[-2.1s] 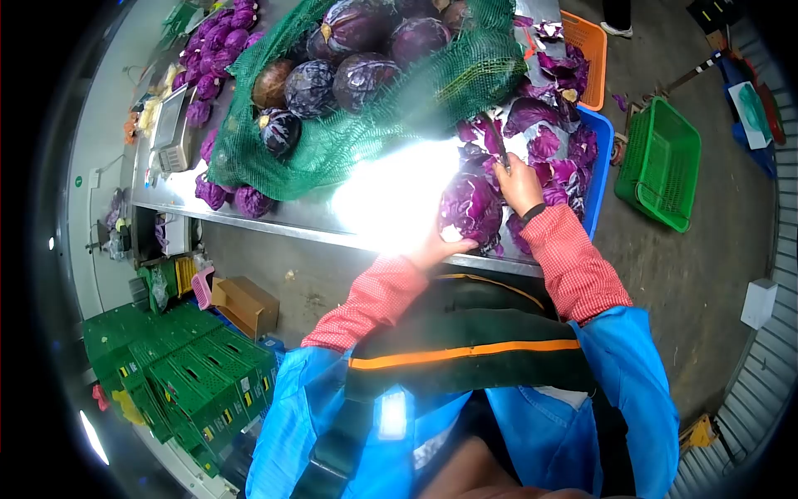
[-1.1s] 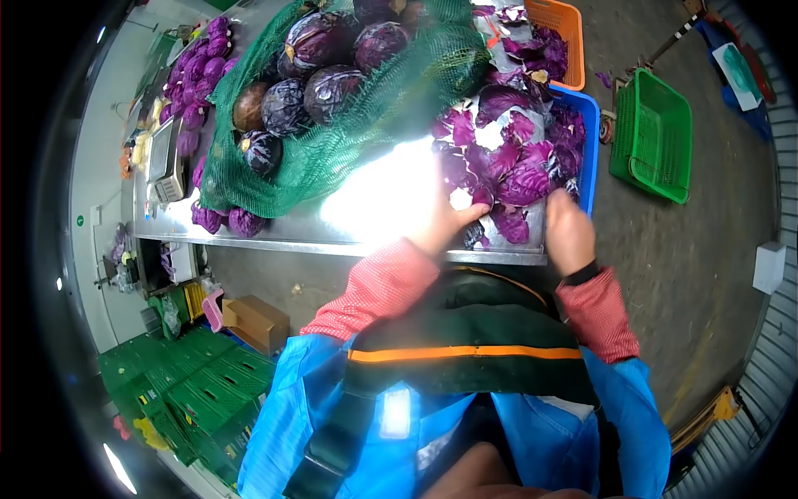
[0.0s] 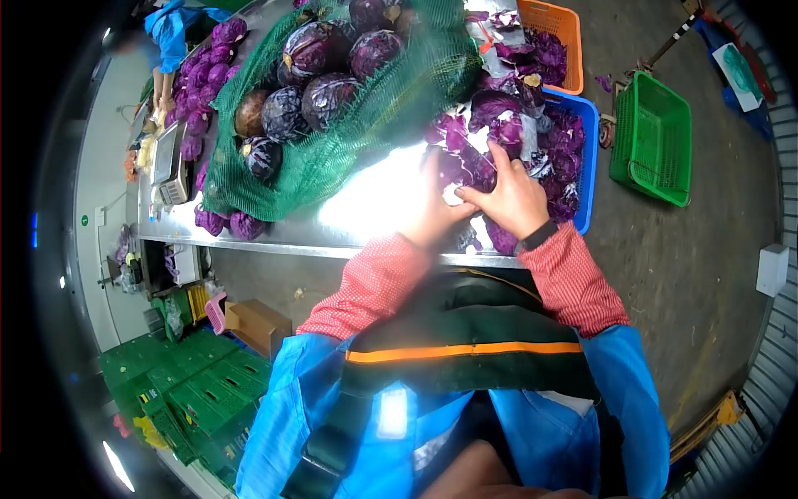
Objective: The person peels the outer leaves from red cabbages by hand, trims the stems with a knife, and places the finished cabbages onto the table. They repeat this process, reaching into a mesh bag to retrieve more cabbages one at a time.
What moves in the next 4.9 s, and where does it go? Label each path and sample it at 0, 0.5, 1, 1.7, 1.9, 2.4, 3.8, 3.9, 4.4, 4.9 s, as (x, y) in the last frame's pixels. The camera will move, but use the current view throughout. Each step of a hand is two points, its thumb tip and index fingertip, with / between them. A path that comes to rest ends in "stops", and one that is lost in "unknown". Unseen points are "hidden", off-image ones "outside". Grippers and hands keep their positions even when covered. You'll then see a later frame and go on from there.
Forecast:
bright purple cabbage: (461, 177) (455, 185) (420, 216) (433, 215) (428, 215) (433, 190) (458, 188) (456, 184) (452, 171) (452, 178)
curved knife: (499, 177) (482, 167) (464, 167) (441, 166) (457, 170) (463, 156) (475, 141) (466, 157) (480, 171) (491, 186)
left hand: (476, 203)/(438, 149) (476, 213)/(439, 157) (424, 243)/(398, 189) (448, 233)/(416, 179) (440, 231)/(411, 184) (442, 210)/(411, 165) (466, 217)/(438, 159) (474, 213)/(437, 158) (472, 191)/(436, 141) (467, 201)/(431, 144)
right hand: (467, 192)/(498, 147) (484, 186)/(490, 166) (479, 182)/(485, 168) (446, 179)/(456, 173) (465, 192)/(471, 179) (458, 173)/(469, 157) (485, 157)/(497, 153) (479, 171)/(490, 167) (494, 182)/(508, 186) (512, 204)/(525, 205)

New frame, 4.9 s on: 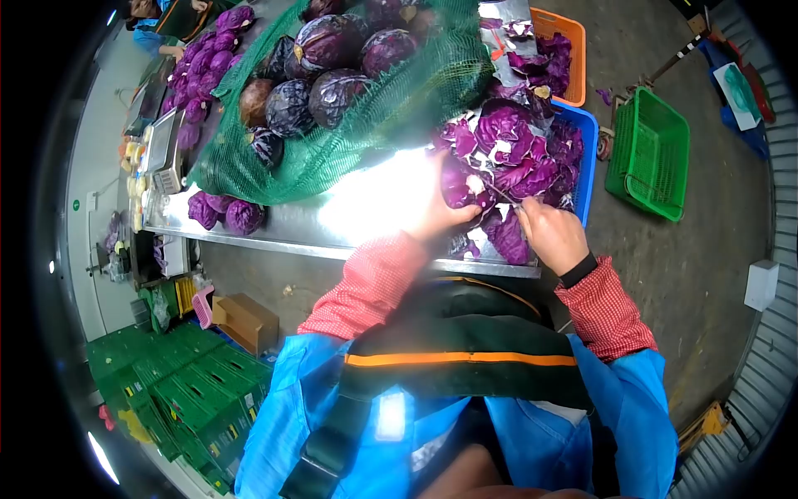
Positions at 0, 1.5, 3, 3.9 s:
bright purple cabbage: (463, 185) (460, 206) (433, 206) (420, 213)
left hand: (477, 208)/(444, 149) (472, 232)/(445, 175) (438, 230)/(413, 179) (434, 210)/(404, 193)
right hand: (520, 214)/(534, 215) (508, 167)/(515, 169) (500, 199)/(511, 187) (473, 176)/(501, 153)

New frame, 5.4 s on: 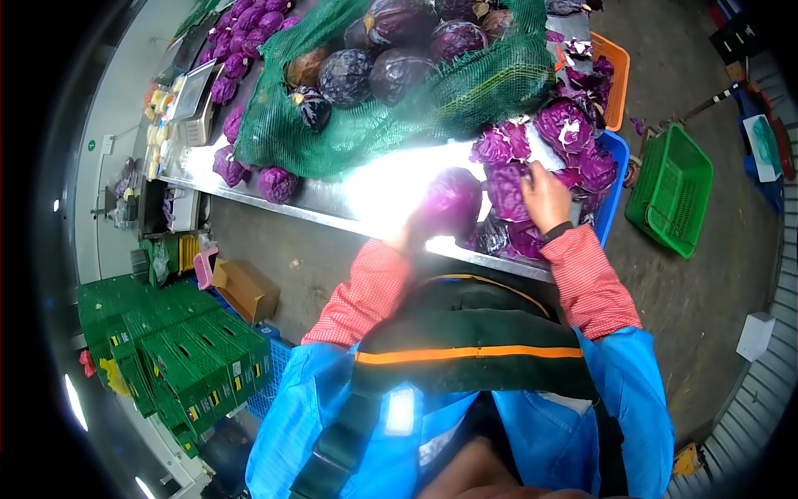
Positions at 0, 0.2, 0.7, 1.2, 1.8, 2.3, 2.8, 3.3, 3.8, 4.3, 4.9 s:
bright purple cabbage: (450, 202) (466, 199) (472, 189) (491, 185) (514, 172) (511, 188) (499, 184) (489, 178) (491, 179) (503, 189) (494, 185)
curved knife: hidden (519, 145) (505, 188) (517, 179) (525, 166) (513, 143) (525, 170) (528, 184) (530, 198) (519, 164) (535, 180)
left hand: (450, 199)/(453, 172) (441, 207)/(446, 150) (477, 204)/(456, 163) (510, 211)/(475, 156) (525, 191)/(498, 143) (513, 209)/(499, 154) (509, 212)/(479, 160) (509, 195)/(470, 155) (511, 198)/(473, 157) (514, 219)/(483, 167) (511, 207)/(473, 158)
right hand: (524, 179)/(531, 171) (512, 169)/(523, 151) (504, 201)/(507, 178) (529, 201)/(536, 200) (542, 176)/(549, 181) (522, 162)/(529, 154) (516, 189)/(529, 181) (557, 220)/(560, 221) (546, 222)/(551, 225) (510, 182)/(523, 168) (524, 204)/(521, 192)

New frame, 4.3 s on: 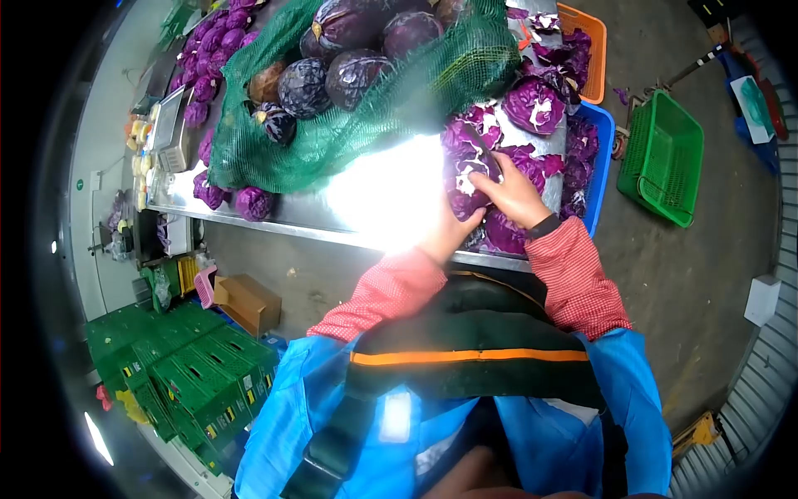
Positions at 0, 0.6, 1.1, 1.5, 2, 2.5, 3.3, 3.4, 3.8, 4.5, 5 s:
bright purple cabbage: (469, 183) (458, 181) (452, 174) (440, 166) (439, 184) (447, 207) (440, 188) stops
curved knife: (486, 153) (505, 169) (485, 146) (481, 149) (475, 153) (470, 157) (473, 132) (466, 136) (436, 152) (459, 146) hidden
left hand: (485, 213)/(444, 164) (480, 201)/(433, 155) (480, 196)/(434, 150) (459, 181)/(423, 149) (456, 204)/(421, 159) (455, 238)/(427, 177) (437, 206)/(414, 163) (440, 208)/(416, 161) (446, 207)/(425, 155) (442, 204)/(419, 157) (442, 196)/(421, 154)
right hand: (478, 174)/(492, 157) (495, 196)/(493, 182) (479, 169)/(485, 154) (456, 183)/(485, 145) (504, 185)/(511, 177) (467, 177)/(470, 160) (463, 164)/(475, 135) (442, 186)/(447, 148) (452, 192)/(456, 158) (455, 188)/(467, 154) (480, 185)/(505, 153)

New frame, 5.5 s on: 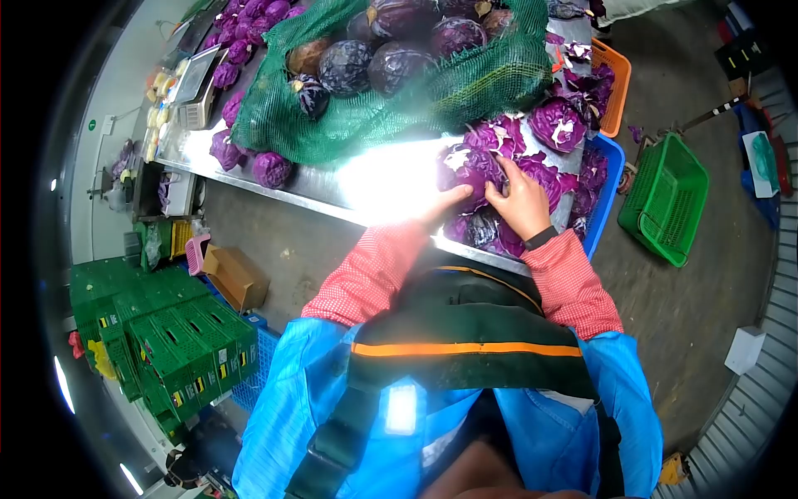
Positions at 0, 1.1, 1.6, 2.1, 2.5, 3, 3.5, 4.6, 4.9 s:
bright purple cabbage: (468, 176) (461, 183) (462, 175) (478, 186) (478, 184) (474, 191) (469, 173) (469, 205) (470, 203)
curved knife: hidden (471, 128) (492, 143) (510, 156) (538, 150) (550, 148) (522, 139) (486, 178) (508, 169)
left hand: (471, 188)/(449, 146) (456, 184)/(449, 149) (457, 173)/(445, 155) (473, 178)/(467, 154) (482, 181)/(465, 152) (482, 188)/(461, 156) (445, 140)/(483, 155) (478, 217)/(464, 165) (475, 215)/(459, 164)
right hand: (491, 185)/(503, 161) (496, 186)/(505, 143) (534, 179)/(559, 151) (508, 194)/(521, 175) (513, 179)/(534, 155) (517, 179)/(522, 174) (516, 176)/(504, 166) (493, 200)/(498, 176) (534, 166)/(549, 156)

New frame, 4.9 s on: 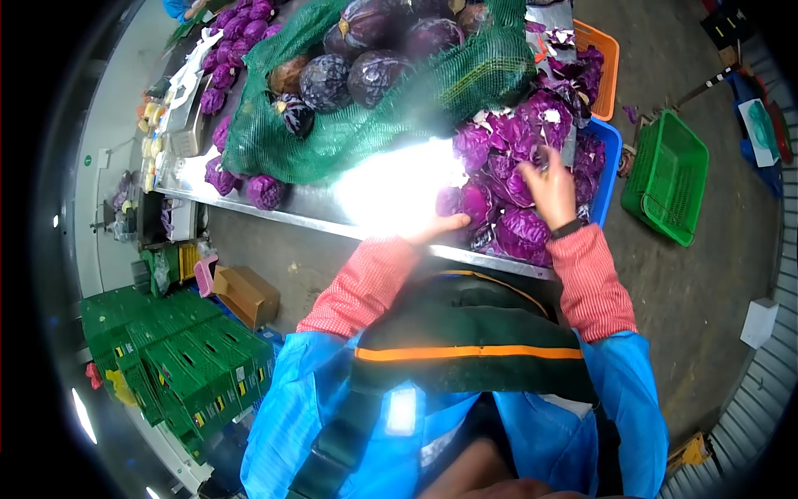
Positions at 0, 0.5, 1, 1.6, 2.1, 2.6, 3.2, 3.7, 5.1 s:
bright purple cabbage: (464, 206) (467, 199) (453, 173) (241, 152) (215, 130) stops
curved knife: (497, 171) (529, 154) (502, 147) (458, 166) (411, 182) (503, 151) (382, 92) (440, 138) hidden
dark red cabbage: (380, 79) (380, 79) (380, 79) (380, 79) (380, 79) (380, 79) (380, 133) (405, 158) (452, 150)
left hand: (468, 221)/(447, 170) (463, 201)/(446, 163) (414, 160)/(458, 158) (199, 171)/(222, 147) (179, 149)/(188, 154) (336, 68)/(329, 58) (353, 154)/(332, 142) (390, 187)/(358, 121) (470, 161)/(434, 111)
right hand: (524, 164)/(539, 151) (514, 185)/(516, 176) (497, 176)/(515, 145) (456, 190)/(458, 191) (412, 196)/(415, 179) (497, 151)/(501, 139) (373, 110)/(399, 99) (435, 151)/(433, 150) (497, 162)/(498, 157)

